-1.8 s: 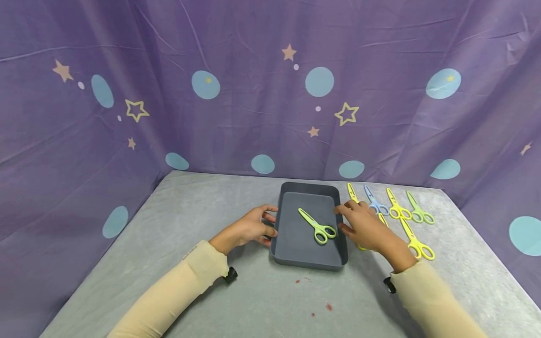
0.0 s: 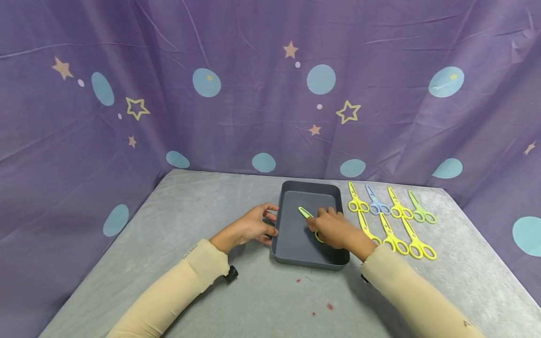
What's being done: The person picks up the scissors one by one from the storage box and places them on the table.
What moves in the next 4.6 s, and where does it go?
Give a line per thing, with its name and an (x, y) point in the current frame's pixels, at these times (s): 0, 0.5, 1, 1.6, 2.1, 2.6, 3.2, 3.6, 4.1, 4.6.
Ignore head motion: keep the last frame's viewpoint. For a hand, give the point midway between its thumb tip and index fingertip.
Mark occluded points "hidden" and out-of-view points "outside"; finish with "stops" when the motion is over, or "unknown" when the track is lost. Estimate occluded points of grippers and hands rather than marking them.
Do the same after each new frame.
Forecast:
light green scissors: (316, 224) (315, 222) (320, 216) (334, 207) (352, 206) (372, 212) (401, 219) (418, 225) (434, 231) (440, 238)
right hand: (310, 232) (309, 229) (314, 225) (327, 219) (347, 218) (365, 223) (392, 230) (408, 235) (423, 239) (432, 245)

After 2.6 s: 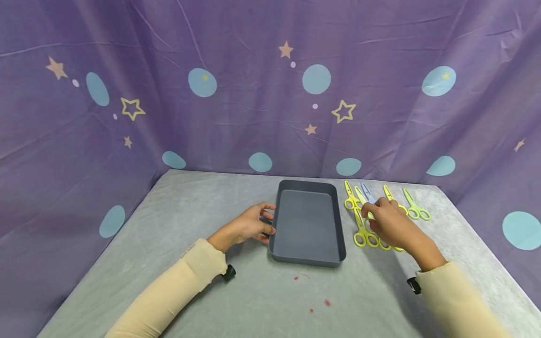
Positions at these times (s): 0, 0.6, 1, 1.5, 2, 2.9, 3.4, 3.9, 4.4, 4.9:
light green scissors: (368, 209) (396, 217) (413, 222) (428, 228) (434, 234) stops
right hand: (361, 220) (387, 227) (403, 232) (418, 235) (426, 242) (427, 244) (426, 245) (425, 241) (409, 230) (382, 222)

